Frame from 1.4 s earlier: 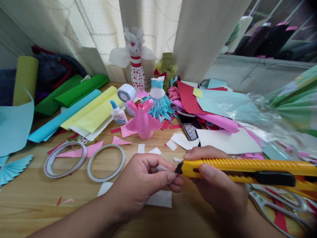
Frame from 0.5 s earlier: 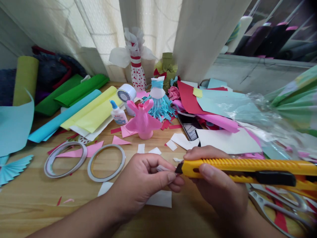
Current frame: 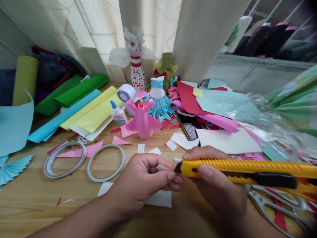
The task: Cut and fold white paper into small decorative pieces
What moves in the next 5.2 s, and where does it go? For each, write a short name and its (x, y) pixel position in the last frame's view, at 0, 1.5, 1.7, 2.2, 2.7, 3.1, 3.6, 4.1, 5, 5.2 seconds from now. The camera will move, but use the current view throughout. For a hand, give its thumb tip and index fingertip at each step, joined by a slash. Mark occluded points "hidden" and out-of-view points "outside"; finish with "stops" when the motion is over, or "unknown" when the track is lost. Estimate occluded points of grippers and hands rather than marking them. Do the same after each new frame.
yellow utility knife: (253, 173) (253, 176) (254, 175) (254, 176) (254, 173) (254, 172) (253, 171) (253, 172) (257, 181) (257, 181)
left hand: (181, 175)/(179, 175) (182, 175)/(179, 177) (182, 174)/(179, 176) (181, 175)/(178, 175) (179, 170)/(180, 175) (178, 170)/(180, 176) (179, 170)/(181, 175) (178, 170)/(179, 173) (176, 166)/(176, 169) (177, 166)/(177, 163)
right hand: (200, 165)/(186, 160) (198, 167)/(188, 159) (198, 166)/(188, 159) (199, 166)/(189, 159) (200, 166)/(189, 159) (199, 166)/(189, 160) (197, 165)/(187, 159) (195, 166)/(186, 160) (194, 170)/(186, 160) (195, 170)/(186, 162)

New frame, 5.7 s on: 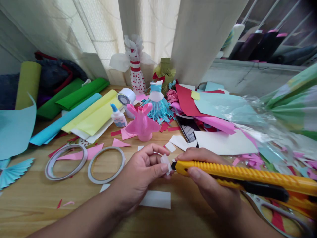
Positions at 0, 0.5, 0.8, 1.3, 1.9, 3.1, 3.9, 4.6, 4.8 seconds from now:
yellow utility knife: (247, 180) (247, 180) (247, 181) (246, 182) (245, 177) (244, 170) (244, 181) (241, 180) (242, 177)
small white paper piece: (166, 164) (171, 165) (171, 169) (170, 169) (171, 168) (171, 167) (167, 164) (169, 168) (169, 166)
left hand: (172, 164)/(168, 156) (171, 167)/(167, 169) (172, 174)/(170, 170) (171, 169)/(173, 172) (170, 169)/(183, 173) (167, 161)/(169, 172) (168, 161)/(166, 170) (169, 166)/(165, 172) (170, 164)/(165, 170)
right hand: (186, 168)/(180, 163) (187, 171)/(180, 165) (184, 168)/(178, 164) (183, 169)/(177, 162) (190, 164)/(182, 158) (190, 159)/(183, 153) (190, 166)/(182, 158) (185, 163)/(179, 158) (187, 159)/(182, 154)

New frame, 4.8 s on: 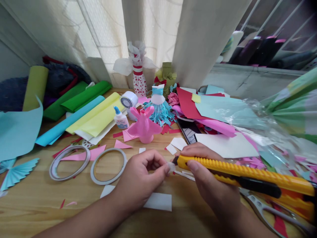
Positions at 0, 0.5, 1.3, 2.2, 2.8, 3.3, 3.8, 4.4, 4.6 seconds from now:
yellow utility knife: (241, 178) (247, 165) (239, 163) (201, 152) (206, 150) stops
small white paper piece: (171, 167) (166, 160) (167, 161) (166, 160) (166, 157) (172, 159) (171, 164) (165, 163) (167, 162)
left hand: (172, 166)/(167, 171) (164, 158)/(158, 163) (168, 158)/(157, 160) (168, 157)/(158, 155) (164, 153)/(158, 158) (142, 162)/(143, 159) (175, 164)/(170, 164) (166, 158)/(161, 160) (167, 159)/(162, 162)
right hand: (188, 161)/(183, 156) (198, 147)/(194, 144) (189, 151)/(184, 148) (210, 155)/(201, 150) (171, 161)/(177, 165) (173, 160)/(178, 163) (168, 166)/(174, 170) (173, 167)/(167, 167) (174, 167)/(169, 171)

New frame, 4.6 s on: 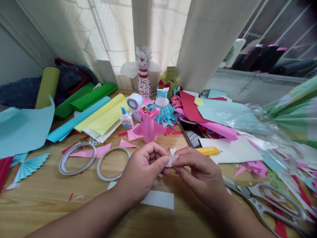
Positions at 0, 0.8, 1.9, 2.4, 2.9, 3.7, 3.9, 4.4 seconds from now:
left hand: (171, 158)/(166, 160) (175, 159)/(169, 164) (176, 163)/(170, 167) (175, 160)/(170, 164) (175, 163)/(170, 166) (175, 167)/(171, 161) (171, 163)/(171, 163) (173, 163)/(168, 159)

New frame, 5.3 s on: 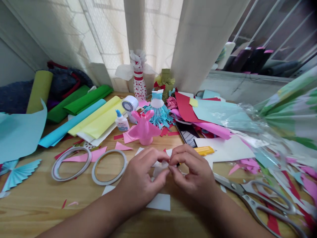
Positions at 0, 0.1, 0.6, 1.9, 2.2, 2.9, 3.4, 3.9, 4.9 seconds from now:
small white paper piece: (166, 164) (166, 164) (165, 165) (170, 166) (169, 165) (168, 165) (156, 146) (153, 143) (170, 165)
small white paper piece: hidden hidden hidden hidden hidden hidden (156, 173) (154, 176) (169, 156)
left hand: (164, 170)/(169, 163) (164, 168)/(169, 164) (162, 167)/(167, 167) (161, 166)/(165, 171) (161, 165)/(165, 171) (162, 165)/(167, 169) (150, 146)/(151, 148) (147, 144)/(149, 146) (167, 165)/(165, 168)
right hand: (175, 165)/(172, 169) (175, 164)/(172, 169) (174, 164)/(171, 168) (172, 173)/(169, 160) (173, 167)/(170, 167) (172, 166)/(170, 167) (167, 171)/(165, 175) (158, 176)/(158, 180) (174, 156)/(175, 157)

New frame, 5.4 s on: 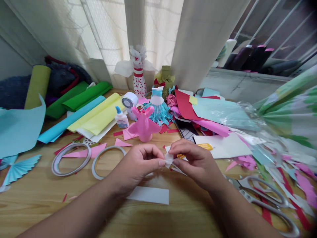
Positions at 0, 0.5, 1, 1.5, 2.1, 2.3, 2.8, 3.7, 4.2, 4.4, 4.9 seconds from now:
small white paper piece: (167, 165) (170, 166) (172, 168) (172, 173) (173, 176) (172, 178) (172, 172) (172, 178) (172, 172) (171, 169) (172, 169)
small white paper piece: (169, 157) (169, 160) (170, 161) (168, 162) (171, 164) (171, 166) (169, 164) (171, 168) (170, 162) (169, 160) (170, 159)
right hand: (176, 160)/(171, 156) (174, 161)/(172, 162) (175, 158)/(176, 160) (173, 162)/(171, 165) (179, 165)/(168, 160) (175, 165)/(166, 165) (172, 163)/(172, 168) (176, 167)/(167, 168) (172, 163)/(173, 170) (172, 159)/(175, 164) (175, 157)/(177, 162)

